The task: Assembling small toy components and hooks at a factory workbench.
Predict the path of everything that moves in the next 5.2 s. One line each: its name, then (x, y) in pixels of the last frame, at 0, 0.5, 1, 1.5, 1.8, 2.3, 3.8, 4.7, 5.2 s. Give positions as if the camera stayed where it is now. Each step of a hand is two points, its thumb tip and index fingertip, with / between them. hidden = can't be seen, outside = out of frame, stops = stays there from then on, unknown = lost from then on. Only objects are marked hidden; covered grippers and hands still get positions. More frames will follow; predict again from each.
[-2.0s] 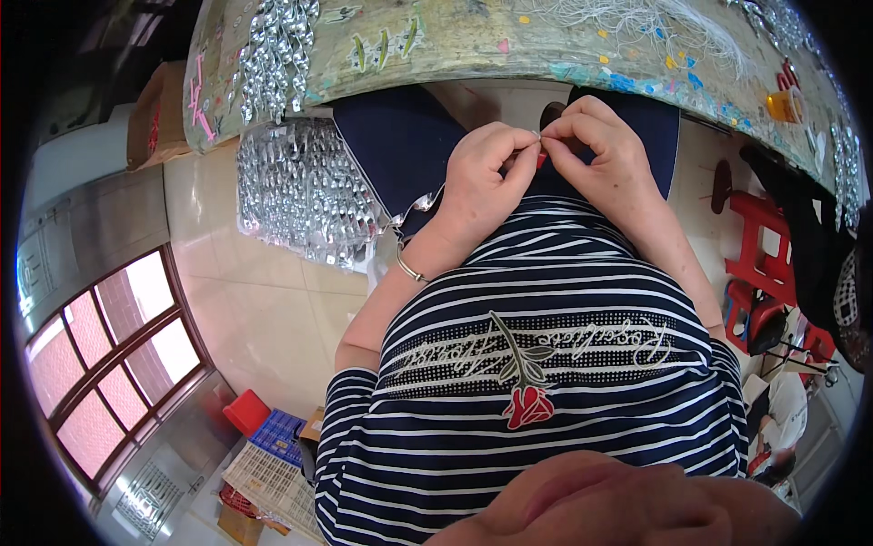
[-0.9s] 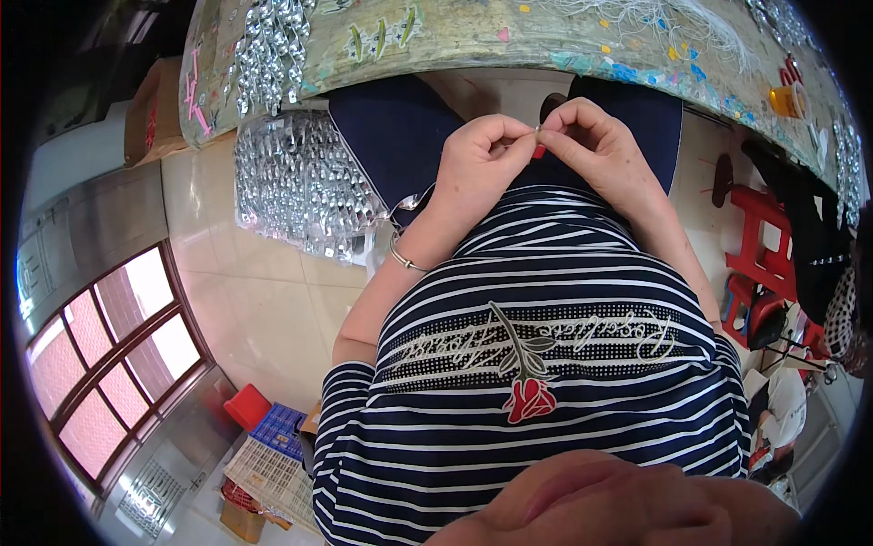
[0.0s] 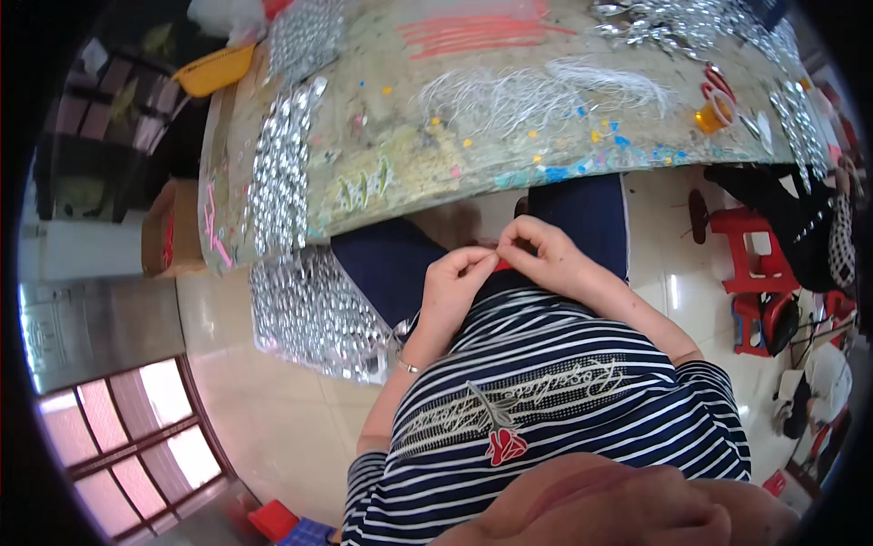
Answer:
twisted silver spiral strip: (401, 329) (408, 334) hidden hidden hidden hidden (399, 334) (397, 339) (448, 300)
thin white string: (495, 250) (494, 257) (494, 252) (494, 253) (494, 256) (493, 254) (505, 241) (512, 251) (535, 217)
left hand: (492, 261)/(494, 258) (493, 264)/(495, 262) (493, 256)/(494, 254) (486, 259)/(487, 256) (490, 262)/(491, 256) (490, 260)/(491, 257) (493, 257)/(498, 250) (490, 272)/(494, 264) (447, 318)/(442, 304)
right hand: (503, 253)/(506, 250) (500, 256)/(503, 255) (502, 250)/(505, 249) (500, 248)/(501, 249) (499, 252)/(499, 252) (500, 251)/(500, 254) (515, 227)/(512, 235) (541, 210)/(536, 211) (577, 160)/(575, 166)

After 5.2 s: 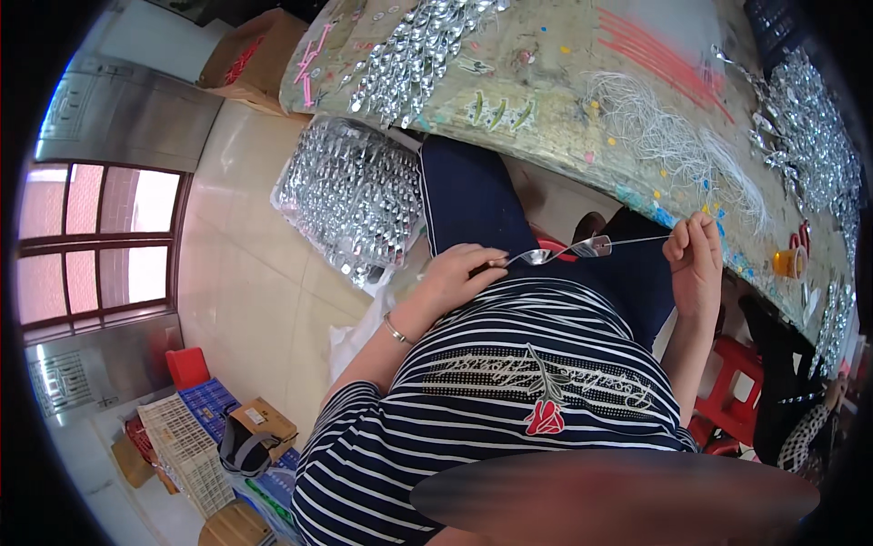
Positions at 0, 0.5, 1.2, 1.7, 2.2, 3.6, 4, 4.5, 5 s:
twisted silver spiral strip: (521, 259) (443, 181) (399, 41) hidden hidden hidden hidden hidden hidden
twisted silver spiral strip: hidden hidden hidden (775, 162) (769, 165) (593, 224) (554, 202) (551, 197) (566, 191)
thin white string: hidden hidden hidden hidden hidden hidden (616, 126) (652, 125) (696, 181)
left hand: (501, 274)/(503, 259) (434, 199)/(432, 192) (386, 61)/(384, 48) (429, 96)/(425, 79) (476, 140)/(480, 128) (571, 238)/(573, 229) (541, 218)/(552, 212) (553, 213)/(553, 215) (568, 204)/(569, 210)
right hand: (696, 222)/(692, 224) (665, 212)/(657, 205) (663, 221)/(658, 218) (765, 155)/(767, 164) (762, 159)/(770, 164) (654, 191)/(651, 190) (615, 128)/(622, 126) (668, 125)/(662, 128) (709, 184)/(706, 188)

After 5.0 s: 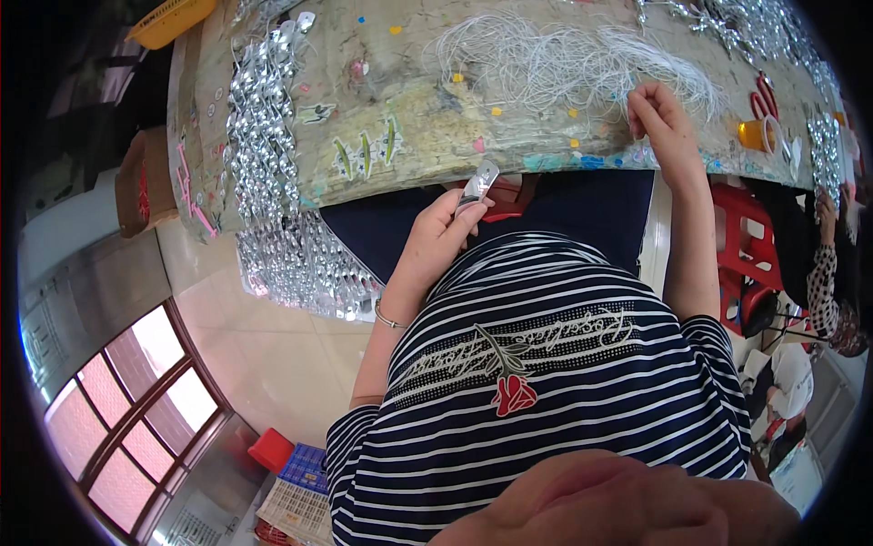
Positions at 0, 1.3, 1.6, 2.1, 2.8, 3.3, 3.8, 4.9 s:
twisted silver spiral strip: (473, 192) (433, 192) (452, 181) (467, 188) (476, 170) (468, 171) (469, 173) hidden
thin white string: (617, 98) (538, 178) (517, 180) (492, 202) (501, 167) (493, 176) stops
left hand: (481, 208)/(487, 207) (453, 213)/(453, 207) (465, 203)/(464, 196) (478, 212)/(478, 206) (476, 196)/(481, 175) (473, 198)/(473, 161) (472, 199)/(471, 166) unknown
right hand: (633, 97)/(631, 101) (636, 149)/(633, 158) (620, 157)/(617, 148) (507, 209)/(501, 202) (521, 176)/(518, 174) (519, 189)/(517, 187) stops

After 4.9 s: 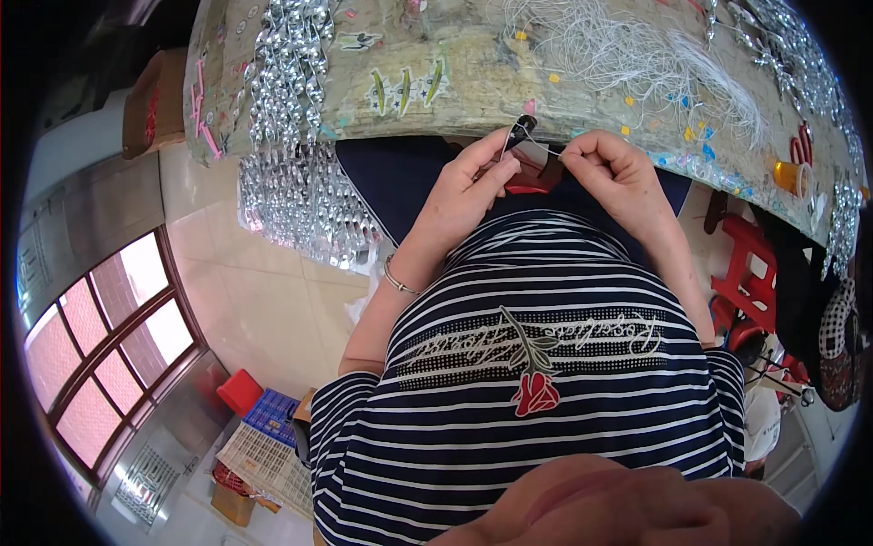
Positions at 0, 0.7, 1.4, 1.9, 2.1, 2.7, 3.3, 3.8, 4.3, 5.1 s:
twisted silver spiral strip: hidden (520, 141) (529, 171) (524, 182) (523, 189) (518, 207) (459, 229) (399, 252) (394, 254) (402, 248)
thin white string: (543, 147) (546, 144) (535, 154) (522, 170) (520, 165) (508, 184) (544, 183) (544, 142) (553, 153) (558, 159)
right hand: (569, 164)/(567, 161) (568, 160)/(566, 157) (550, 151)/(548, 145) (531, 165)/(523, 169) (533, 168)/(524, 168) (522, 189)/(515, 186) (617, 165)/(618, 162) (568, 149)/(566, 143) (575, 136)/(573, 134) (569, 145)/(564, 141)

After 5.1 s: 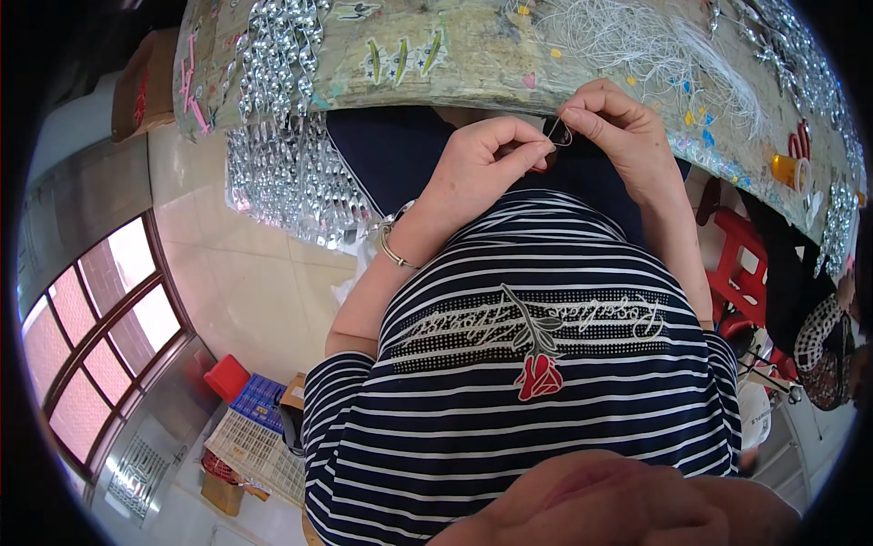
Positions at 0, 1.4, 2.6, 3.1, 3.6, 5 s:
thin white string: (559, 131) (558, 120) (560, 132) (566, 131) (541, 130) (544, 135)
left hand: (543, 150)/(546, 150) (543, 131)/(549, 127) (545, 142)/(549, 140) (529, 141)/(533, 133) (531, 135)/(538, 131) (537, 143)/(541, 143)
right hand: (571, 117)/(565, 114) (579, 108)/(564, 112) (575, 124)/(573, 123) (600, 117)/(590, 133) (557, 142)/(555, 136) (549, 124)/(545, 124)

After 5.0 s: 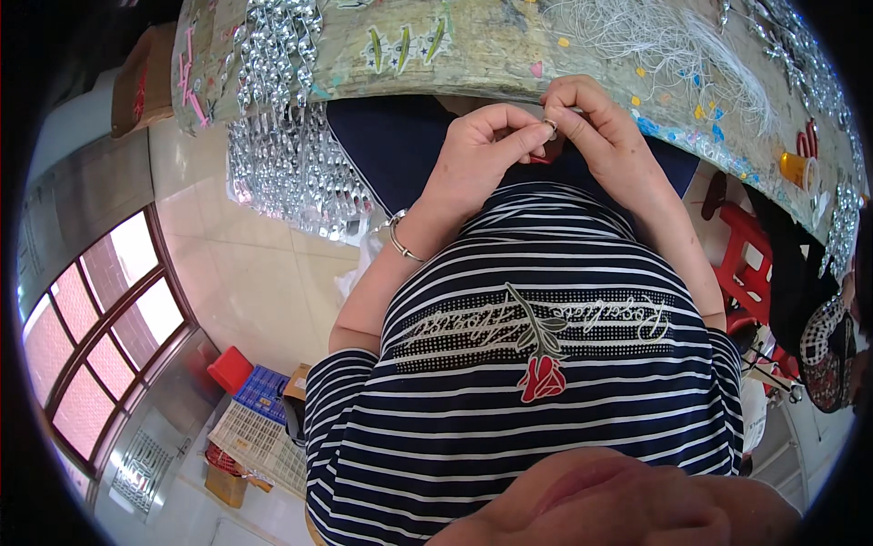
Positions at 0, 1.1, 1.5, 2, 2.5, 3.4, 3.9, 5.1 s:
twisted silver spiral strip: (397, 218) (407, 210) (397, 214) (407, 203) stops

